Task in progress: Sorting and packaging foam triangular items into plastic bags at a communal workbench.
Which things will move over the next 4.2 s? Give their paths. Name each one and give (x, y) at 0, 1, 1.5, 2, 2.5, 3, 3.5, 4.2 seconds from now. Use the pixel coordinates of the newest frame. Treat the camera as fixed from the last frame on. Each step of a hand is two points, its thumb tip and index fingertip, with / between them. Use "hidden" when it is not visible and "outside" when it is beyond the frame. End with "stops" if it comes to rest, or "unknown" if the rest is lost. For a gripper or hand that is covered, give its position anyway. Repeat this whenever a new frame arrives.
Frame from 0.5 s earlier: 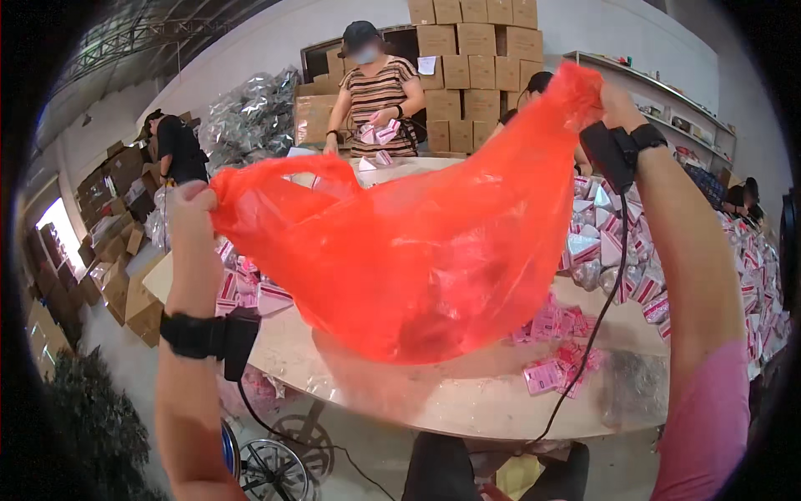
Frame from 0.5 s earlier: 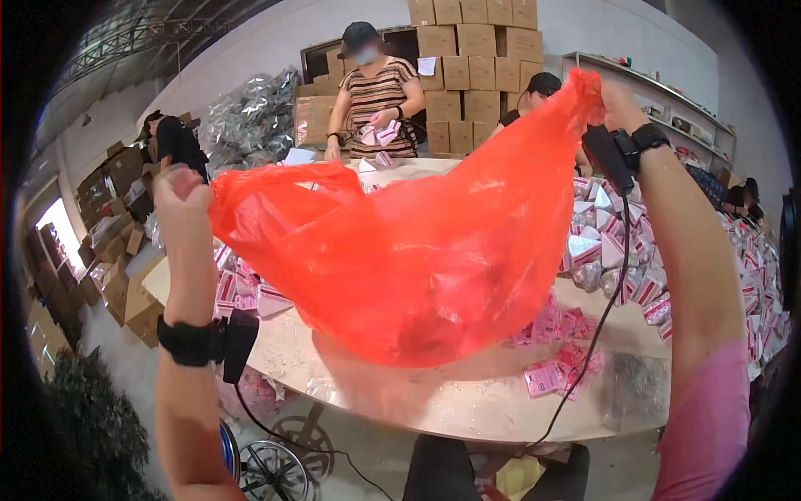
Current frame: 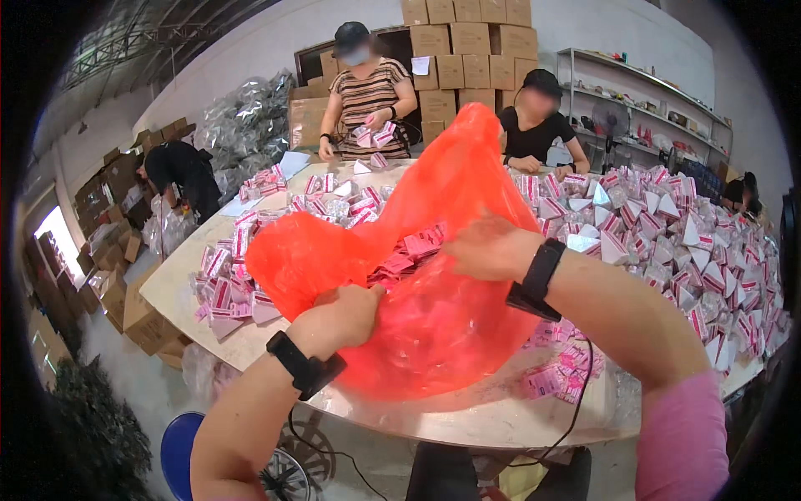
red plastic bag: (413, 291) (437, 290) (433, 297) (417, 297) (419, 298) (419, 298) (425, 288) (442, 298)
bunch of pink paper cards: (411, 254) (411, 254) (442, 267) (427, 261) (423, 267) (429, 263) (424, 269) (439, 291)
left hand: (362, 314)/(361, 292) (405, 294)/(400, 254) (403, 311)/(389, 257) (416, 303)/(401, 278) (435, 301)/(429, 277) (410, 318)/(391, 272) (406, 320)/(394, 280) (408, 310)/(388, 299)
right hand: (461, 262)/(452, 246) (500, 294)/(498, 269) (498, 285)/(500, 244) (436, 239)/(449, 240) (409, 252)/(427, 248) (446, 288)/(467, 271) (465, 313)/(460, 275) (494, 303)/(516, 290)

